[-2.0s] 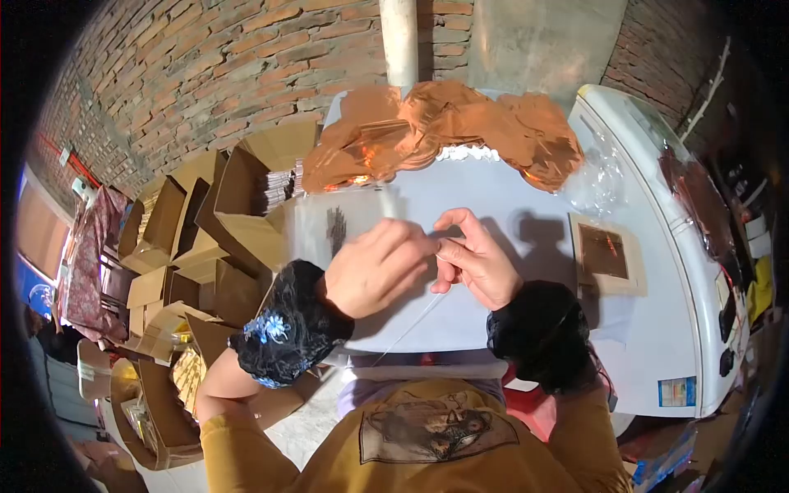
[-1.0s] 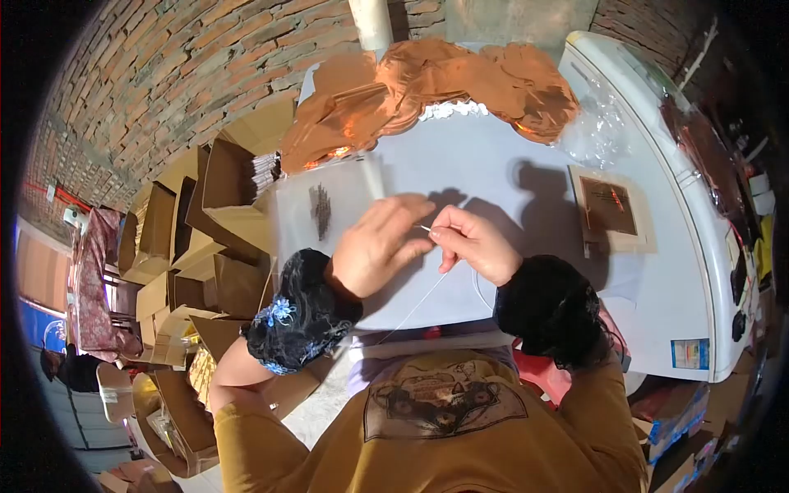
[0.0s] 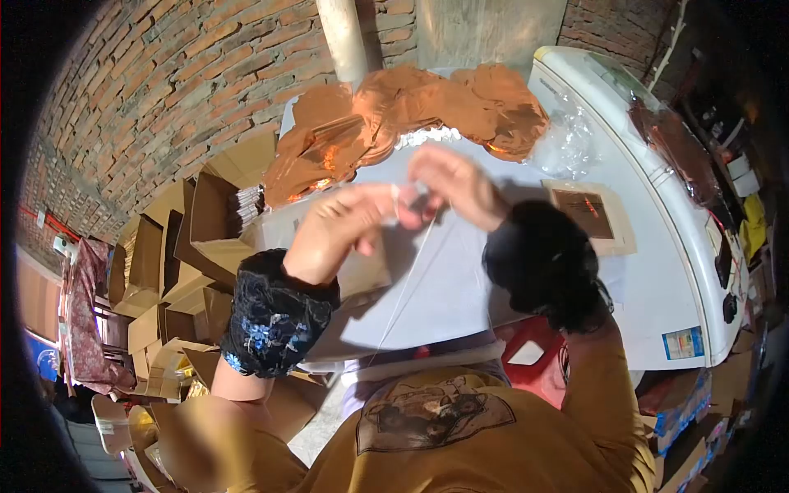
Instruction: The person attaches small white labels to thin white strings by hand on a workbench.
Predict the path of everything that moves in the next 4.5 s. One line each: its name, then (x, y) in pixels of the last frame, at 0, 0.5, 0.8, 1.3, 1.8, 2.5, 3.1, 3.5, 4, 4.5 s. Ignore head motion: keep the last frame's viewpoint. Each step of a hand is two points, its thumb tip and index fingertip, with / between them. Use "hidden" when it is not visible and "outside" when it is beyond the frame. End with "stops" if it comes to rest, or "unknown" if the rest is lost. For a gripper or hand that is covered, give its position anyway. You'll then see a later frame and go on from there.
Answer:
white string: (399, 201) (356, 167) (346, 154) (335, 130) (366, 157) (365, 146) (362, 165) (375, 203) (378, 208) (373, 219)
left hand: (378, 195)/(393, 184) (347, 184)/(358, 168) (319, 158)/(351, 153) (293, 121)/(348, 126) (312, 119)/(360, 130) (330, 138)/(367, 163) (333, 163)/(369, 180) (340, 183)/(379, 195) (371, 215)/(386, 212) (368, 224)/(381, 222)
right hand: (412, 181)/(404, 187) (377, 198)/(376, 210) (376, 174)/(367, 183) (363, 176)/(362, 189) (388, 140)/(379, 147) (384, 168)/(381, 176) (377, 187)/(378, 187) (388, 188)/(386, 193) (388, 196)/(390, 206) (401, 230)/(408, 229)

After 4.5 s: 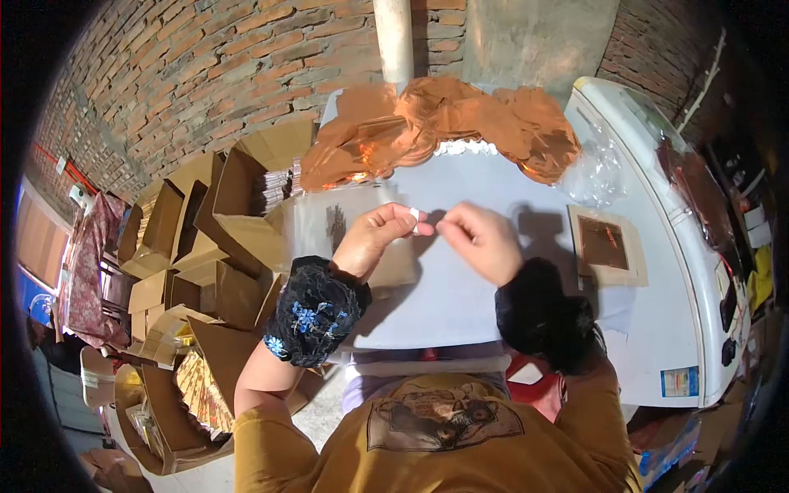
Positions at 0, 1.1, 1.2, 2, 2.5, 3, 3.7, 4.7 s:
white string: (415, 214) (443, 219) (442, 216) (446, 249) (437, 212) (438, 194) (433, 211) (477, 147)
left hand: (411, 218)/(422, 219) (428, 227)/(443, 219) (402, 211)/(426, 208) (430, 258)/(433, 252) (430, 204)/(428, 206) (426, 190)/(428, 192) (433, 220)/(432, 211) (350, 236)/(358, 220)
right hand: (442, 228)/(448, 229) (459, 218)/(454, 211) (460, 220)/(457, 211) (445, 238)/(451, 242) (447, 214)/(443, 205) (454, 196)/(453, 188) (442, 213)/(445, 208) (477, 160)/(478, 151)

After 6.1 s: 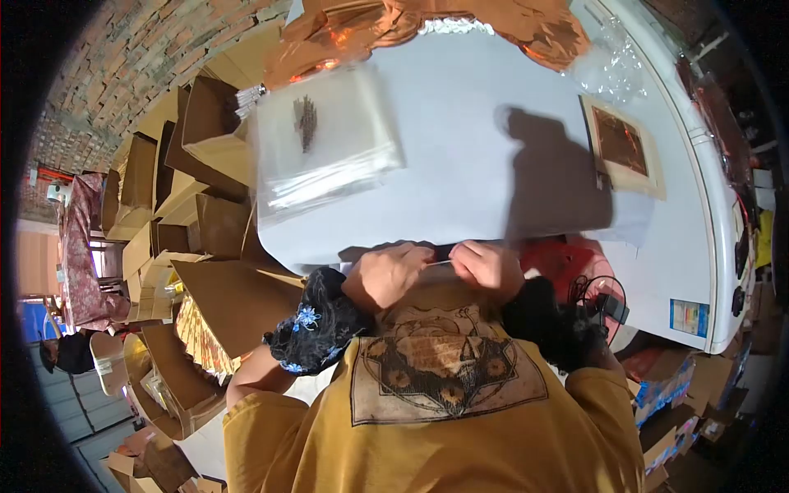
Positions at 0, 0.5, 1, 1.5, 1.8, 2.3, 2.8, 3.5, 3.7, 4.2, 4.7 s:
white string: (440, 263) (463, 110) (473, 55) (421, 15) (483, 25) (451, 4) outside outside outside outside (396, 20)
left hand: (422, 267)/(428, 255) (458, 69)/(456, 89) (443, 70)/(454, 40) outside (470, 7)/(486, 14) (426, 26)/(450, 13) outside outside/(387, 12) outside outside outside/(411, 14)
right hand: (460, 257)/(465, 256) (478, 102)/(458, 120) (484, 33)/(494, 67) (441, 49)/(435, 70) (493, 26)/(488, 33) (483, 22)/(477, 34) (363, 9)/(367, 25) (413, 1)/(411, 14) (429, 24)/(426, 34) (425, 27)/(424, 34) (417, 39)/(417, 48)

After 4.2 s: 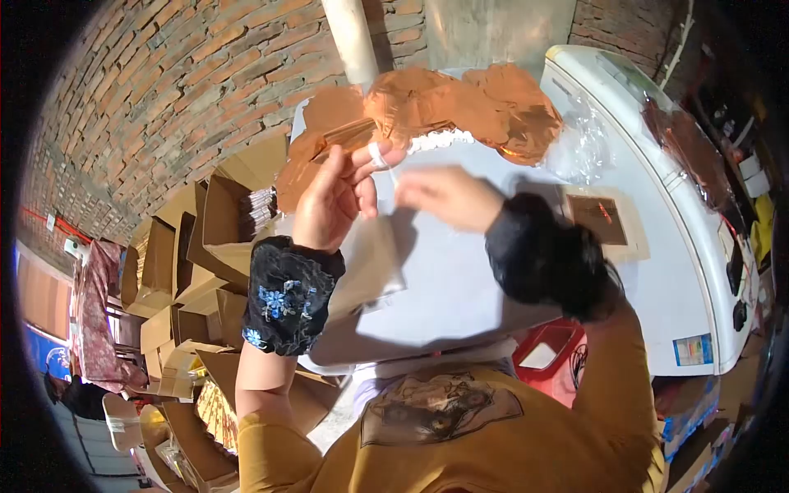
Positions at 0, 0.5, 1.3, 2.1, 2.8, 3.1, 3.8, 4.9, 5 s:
white string: (377, 155) (382, 180) (409, 196) (416, 241) (417, 223) (418, 236) (411, 225) (459, 135) (458, 135)
left hand: (345, 148)/(395, 167) (350, 162)/(393, 174) (399, 211)/(405, 200) (409, 237)/(408, 242) (381, 226)/(408, 211) (404, 218)/(417, 222) (402, 226)/(401, 227) (359, 236)/(357, 219) (348, 252)/(346, 236)
right hand: (404, 190)/(405, 192) (401, 194)/(402, 197) (410, 203)/(411, 219) (422, 237)/(418, 228) (436, 229)/(433, 221) (434, 238)/(430, 232) (431, 233)/(421, 215) (459, 139)/(462, 137) (458, 139)/(461, 135)

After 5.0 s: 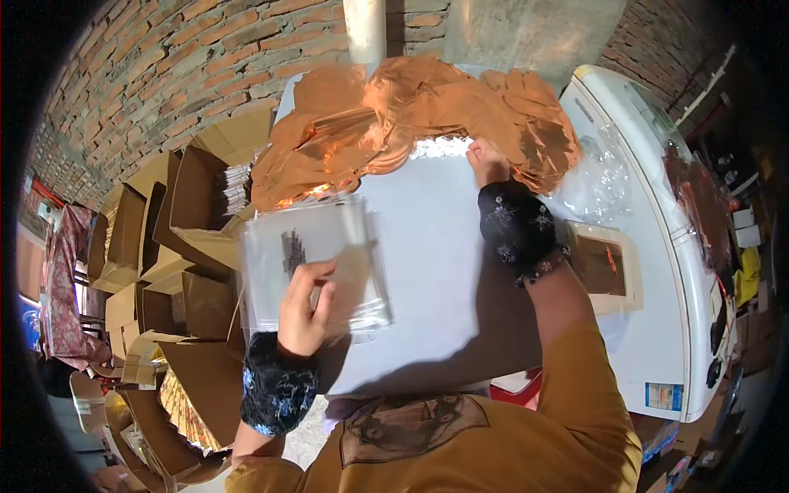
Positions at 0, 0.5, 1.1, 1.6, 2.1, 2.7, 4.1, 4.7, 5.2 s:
white string: hidden hidden hidden (423, 394) (433, 351) (396, 300) (391, 285) (386, 203) (370, 152)
left hand: (332, 286)/(331, 266) (336, 375)/(338, 364) (401, 409)/(413, 401) (395, 405)/(403, 398) (431, 357)/(420, 352) (376, 290)/(371, 281) (363, 229)/(364, 216) (361, 218)/(397, 215) (341, 210)/(378, 140)
right hand: (469, 150)/(474, 146) (484, 282)/(477, 284) (428, 393)/(425, 382) (446, 395)/(445, 391) (448, 346)/(447, 342) (415, 310)/(408, 323) (418, 308)/(398, 323) (425, 174)/(413, 189) (394, 238)/(388, 251)

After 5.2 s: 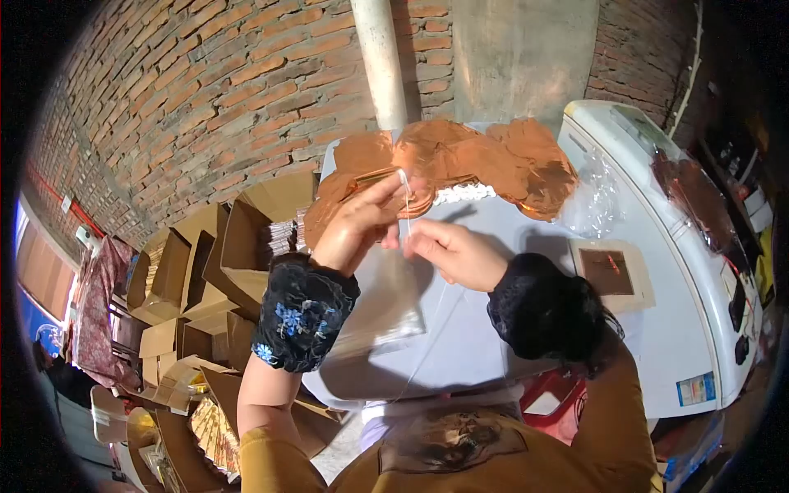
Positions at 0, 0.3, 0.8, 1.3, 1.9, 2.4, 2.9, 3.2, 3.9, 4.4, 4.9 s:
white string: (403, 182) (395, 174) (403, 187) (399, 170) (414, 210) (415, 232) (418, 246) (421, 261) (422, 260) (433, 295) (441, 276)
left hand: (388, 215)/(407, 178) (370, 180)/(406, 175) (366, 159)/(403, 180) (366, 159)/(410, 188) (380, 209)/(420, 222) (377, 217)/(425, 236) (393, 238)/(423, 252) (400, 252)/(428, 260) (420, 263)/(430, 265) (428, 280)/(431, 285) (425, 275)/(429, 259)
right hand: (420, 231)/(418, 242) (419, 217)/(415, 230) (441, 164)/(428, 178) (421, 202)/(418, 207) (430, 230)/(426, 239) (433, 240)/(432, 247) (426, 260)/(425, 266) (436, 258)/(429, 265) (441, 271)/(438, 263) (445, 291)/(441, 284) (450, 276)/(452, 270)

